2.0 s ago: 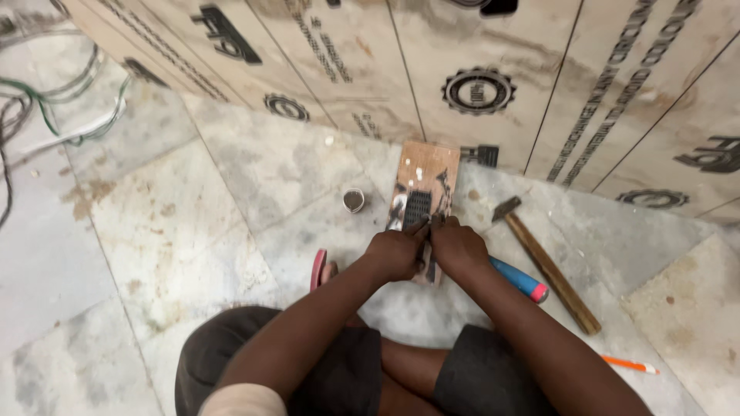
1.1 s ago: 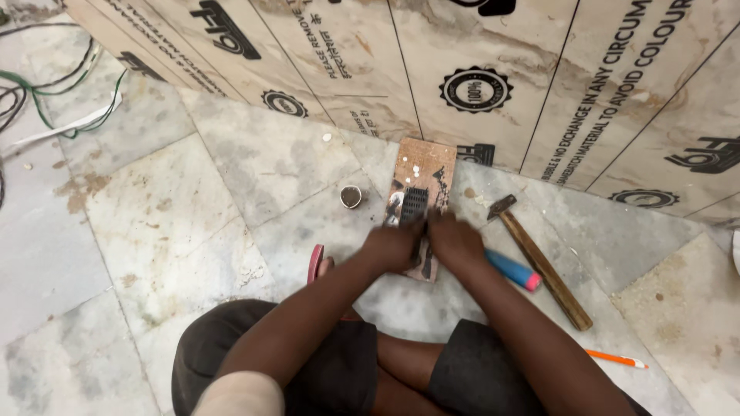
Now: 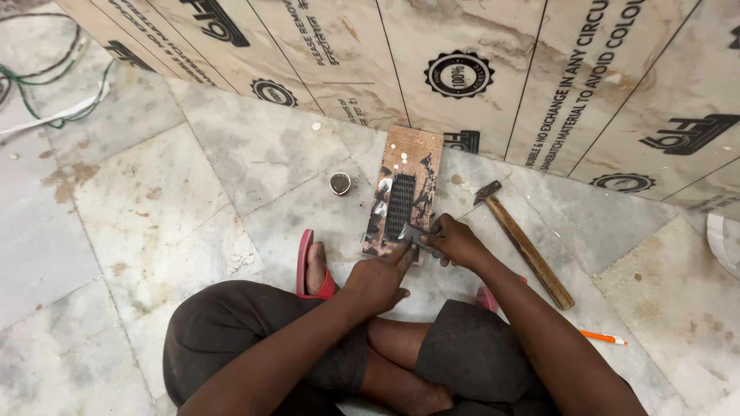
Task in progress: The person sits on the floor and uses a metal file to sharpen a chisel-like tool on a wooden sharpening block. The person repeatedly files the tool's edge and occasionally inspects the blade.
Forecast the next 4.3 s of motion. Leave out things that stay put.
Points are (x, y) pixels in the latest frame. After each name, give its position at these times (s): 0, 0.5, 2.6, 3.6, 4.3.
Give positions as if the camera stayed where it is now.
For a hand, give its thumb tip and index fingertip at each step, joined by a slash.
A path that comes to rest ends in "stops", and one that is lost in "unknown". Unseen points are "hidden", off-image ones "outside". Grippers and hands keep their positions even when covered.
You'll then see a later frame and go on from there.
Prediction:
wide chisel with blue and pink handle: (460, 255) (464, 219) (410, 232) (439, 275) (435, 277)
left hand: (404, 297)/(408, 250) (406, 239)/(409, 201) (405, 222)/(399, 213) (400, 223)/(400, 220) (395, 222)/(393, 221)
right hand: (423, 238)/(437, 235) (421, 203)/(439, 194) (419, 242)/(413, 229) (427, 261)/(425, 266) (420, 263)/(424, 273)

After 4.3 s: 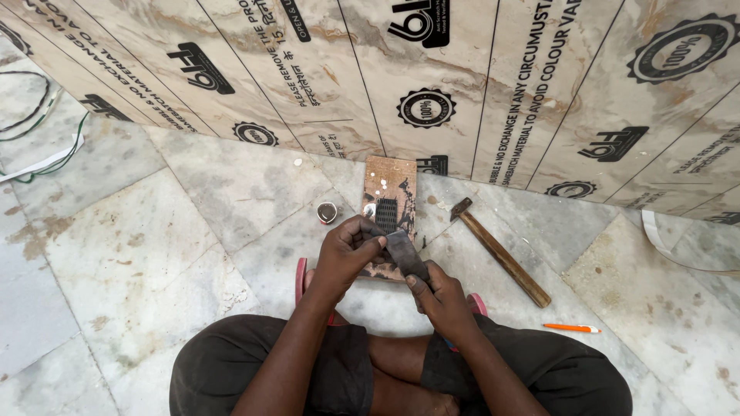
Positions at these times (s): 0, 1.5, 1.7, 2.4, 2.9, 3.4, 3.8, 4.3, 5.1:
wide chisel with blue and pink handle: (424, 289) (416, 287) (414, 290) (421, 290) (408, 297) (420, 294) (429, 284) stops
left hand: (382, 239)/(380, 238) (387, 242)/(387, 241) (391, 238)/(390, 238) (398, 252)/(401, 236) (387, 234)/(389, 247) (347, 220)/(365, 233) (410, 260)/(408, 249) (387, 243)/(392, 245) (387, 246)/(385, 248)
right hand: (409, 277)/(413, 288) (400, 285)/(406, 288) (399, 287)/(404, 290) (410, 280)/(403, 283) (399, 289)/(397, 298) (427, 274)/(407, 273) (416, 278)/(421, 251) (408, 285)/(418, 255) (400, 293)/(420, 265)

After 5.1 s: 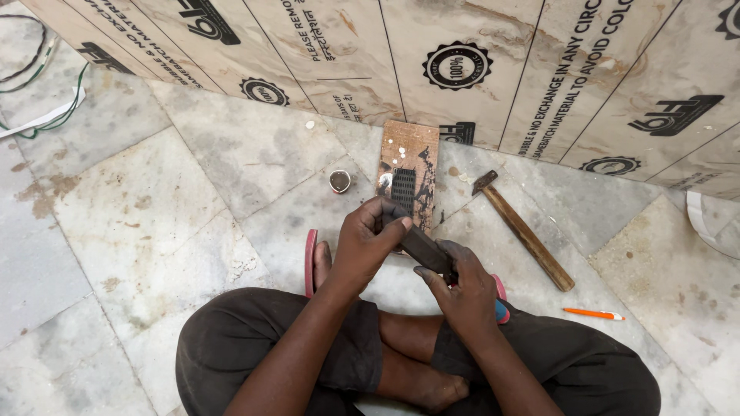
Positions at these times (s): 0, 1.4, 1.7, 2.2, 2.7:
right hand: (419, 272)/(442, 243) (432, 259)/(455, 231) (430, 259)/(454, 231) (428, 262)/(450, 233) (428, 263)/(449, 235)

